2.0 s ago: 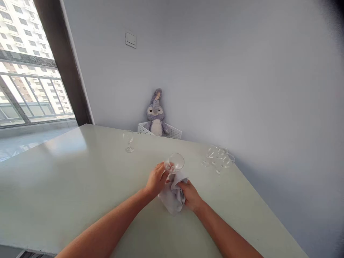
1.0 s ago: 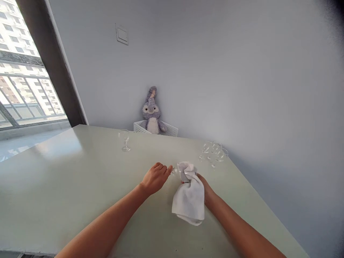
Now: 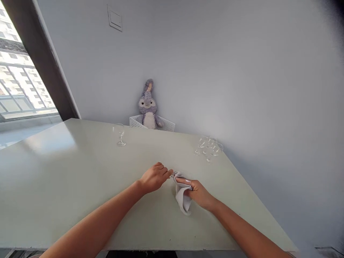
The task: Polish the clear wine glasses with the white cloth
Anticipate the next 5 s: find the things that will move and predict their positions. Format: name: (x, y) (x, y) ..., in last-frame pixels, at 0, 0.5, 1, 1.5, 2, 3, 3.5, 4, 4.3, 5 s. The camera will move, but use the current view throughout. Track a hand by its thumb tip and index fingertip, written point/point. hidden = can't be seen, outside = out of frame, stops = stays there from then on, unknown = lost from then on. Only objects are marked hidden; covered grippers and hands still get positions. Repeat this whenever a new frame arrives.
white cloth: (183, 195) (186, 187) (191, 172) (198, 162) (203, 173) (190, 178) (189, 177) (184, 166) (192, 157) (171, 171)
clear wine glass: (176, 177) (175, 158) (198, 158) (203, 150) (203, 151) (203, 151) hidden hidden hidden hidden
clear wine glass: (119, 135) (119, 135) (119, 135) (119, 135) (119, 135) (119, 135) (120, 134) (144, 141) (156, 149) (163, 160)
left hand: (169, 177)/(173, 173) (165, 165)/(169, 162) (174, 180)/(183, 169) (166, 172)/(171, 162) (165, 168)/(167, 159) (114, 144)/(113, 144) (113, 134)/(120, 133) (141, 137)/(144, 139) (155, 149)/(154, 146) (167, 161)/(169, 156)
right hand: (184, 193)/(175, 180) (187, 175)/(183, 166) (191, 165)/(191, 163) (200, 156)/(201, 155) (204, 167)/(204, 164) (192, 178)/(185, 168) (189, 159)/(190, 160) (192, 148)/(192, 154) (203, 145)/(202, 148) (171, 174)/(167, 172)

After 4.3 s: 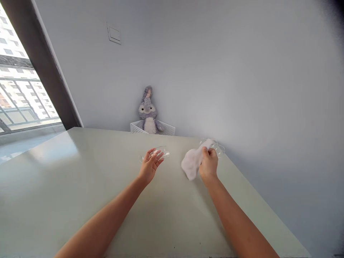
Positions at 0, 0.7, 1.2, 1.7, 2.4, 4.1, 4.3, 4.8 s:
white cloth: (193, 161) (173, 175) (168, 184) (173, 179) (173, 173) (169, 165) (163, 162) (160, 173)
clear wine glass: (156, 154) (164, 164) (166, 168) (168, 169) (170, 166) (166, 154) (165, 156) (157, 157)
left hand: (156, 154)/(155, 151) (168, 165)/(170, 160) (171, 169)/(173, 164) (172, 166)/(176, 164) (166, 167)/(169, 159) (165, 167)/(166, 172) (164, 166)/(166, 167) (160, 157)/(157, 150)
right hand: (203, 148)/(203, 151) (172, 179)/(169, 176) (169, 184)/(168, 176) (170, 185)/(171, 176) (174, 176)/(173, 169) (174, 153)/(167, 159) (163, 161)/(163, 160) (161, 165)/(161, 171)

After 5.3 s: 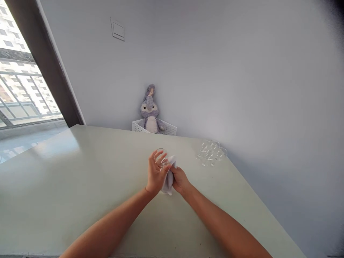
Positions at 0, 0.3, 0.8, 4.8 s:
white cloth: (169, 176) (165, 201) (165, 205) (184, 213)
clear wine glass: (162, 161) (163, 162) (198, 163) (208, 157)
left hand: (168, 164)/(157, 152) (168, 166)/(158, 153) (182, 171)/(178, 153) (172, 238)/(175, 227)
right hand: (169, 164)/(166, 166) (162, 180)/(162, 180) (191, 168)/(189, 169) (203, 169)/(202, 163)

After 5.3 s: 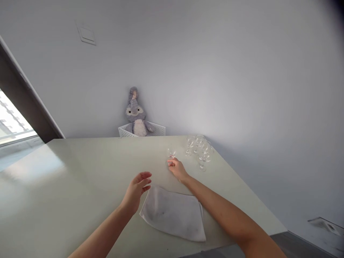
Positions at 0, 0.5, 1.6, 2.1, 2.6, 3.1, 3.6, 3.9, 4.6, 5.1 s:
clear wine glass: hidden hidden hidden (205, 158) (196, 154) (132, 160) (114, 162) (96, 161) (93, 165) (97, 166)
clear wine glass: (171, 156) (148, 156) (89, 158) (76, 163) stops
clear wine glass: (190, 145) (191, 145) (96, 158) (89, 158) stops
clear wine glass: (205, 153) (205, 153) (205, 153) (205, 153) (205, 153) (205, 153) (198, 148) (178, 151) (103, 153) (103, 153)
left hand: (149, 178)/(150, 176) (154, 165)/(147, 157) (100, 167)/(99, 165) (87, 171)/(78, 169) (84, 173)/(72, 173) (127, 172)/(122, 162) (119, 166)/(117, 165) (105, 167)/(102, 166) (100, 170)/(90, 170) (109, 163)/(109, 165)
right hand: (172, 168)/(169, 162) (185, 150)/(190, 146) (115, 163)/(117, 156) (198, 173)/(199, 174) (186, 165)/(188, 163) (166, 167)/(166, 161) (198, 156)/(201, 154) (175, 161)/(176, 158) (119, 167)/(118, 157) (193, 156)/(197, 151)

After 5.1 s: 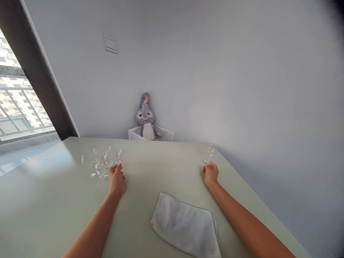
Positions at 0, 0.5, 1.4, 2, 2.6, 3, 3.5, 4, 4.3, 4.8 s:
white cloth: (186, 226) (186, 226) (185, 228) (148, 163) (213, 156) (203, 167) (151, 207) (169, 181) (185, 180) (163, 197)
clear wine glass: (209, 155) (190, 153) (121, 162) (121, 162) (121, 162) (121, 162) (118, 163) (131, 160) (153, 169) (159, 178)
left hand: (121, 164)/(121, 167) (138, 172)/(138, 173) (142, 178)/(142, 172) (136, 172)/(133, 165) (134, 171)/(129, 164) (140, 172)/(137, 168) (123, 169)/(116, 168) (124, 159)/(130, 160) (151, 168)/(149, 166) (166, 184)/(163, 174)
right hand: (204, 165)/(208, 160) (186, 159)/(186, 158) (186, 206)/(175, 212) (151, 167)/(148, 162) (212, 157)/(212, 154) (202, 171)/(200, 165) (144, 226)/(141, 206) (176, 176)/(171, 177) (188, 170)/(182, 166) (165, 190)/(161, 188)

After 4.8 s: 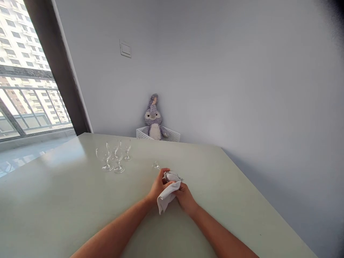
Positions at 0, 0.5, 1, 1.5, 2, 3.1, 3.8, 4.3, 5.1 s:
white cloth: (169, 193) (168, 196) (170, 194) (185, 186) (176, 192) (173, 192) (184, 172) (184, 184) (173, 184)
clear wine glass: (166, 174) (162, 178) (165, 175) (166, 173) (166, 173) (165, 176) (172, 166) (181, 180) (176, 169)
left hand: (173, 181)/(170, 171) (168, 175)/(171, 179) (169, 176)/(173, 172) (171, 179)/(173, 169) (172, 179)/(172, 167) (170, 180)/(170, 170) (165, 174)/(165, 171) (172, 190)/(177, 193) (167, 175)/(169, 167)
right hand: (171, 186)/(168, 184) (170, 193)/(170, 197) (173, 188)/(170, 188) (178, 182)/(174, 183) (176, 185)/(172, 185) (176, 182)/(173, 181) (190, 175)/(185, 173) (185, 176)/(182, 174) (174, 179)/(170, 178)

